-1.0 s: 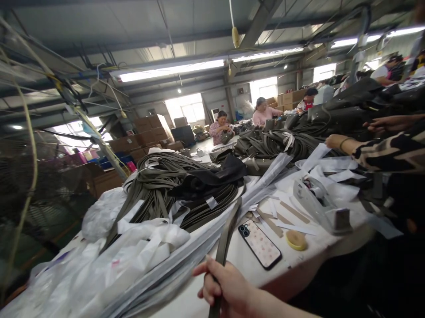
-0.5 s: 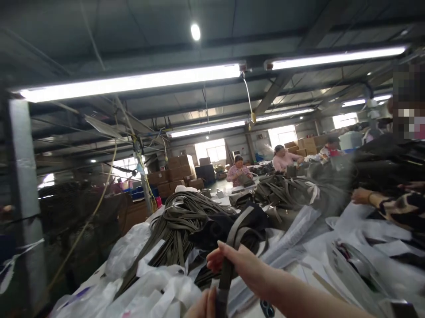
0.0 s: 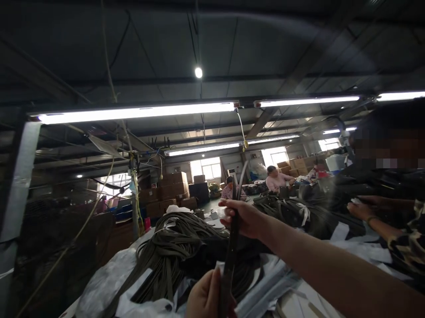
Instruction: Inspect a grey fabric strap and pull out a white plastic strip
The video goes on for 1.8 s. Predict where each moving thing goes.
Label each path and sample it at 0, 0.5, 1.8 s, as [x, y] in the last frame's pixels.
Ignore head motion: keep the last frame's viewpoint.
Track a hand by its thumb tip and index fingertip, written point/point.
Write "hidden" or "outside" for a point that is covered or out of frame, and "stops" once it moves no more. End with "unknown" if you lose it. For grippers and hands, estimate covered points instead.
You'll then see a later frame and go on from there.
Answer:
grey fabric strap: [230, 256] [224, 250] [222, 262]
left hand: [217, 260]/[225, 285] [218, 243]/[226, 265] [227, 214]/[232, 236]
right hand: [221, 199]/[219, 204] [221, 189]/[217, 197] [221, 192]/[221, 195]

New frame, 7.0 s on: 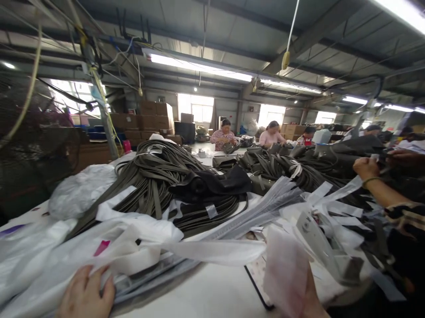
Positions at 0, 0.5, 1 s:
white translucent plastic strip: [229, 253] outside outside
right hand: [265, 260]/[265, 280] outside outside

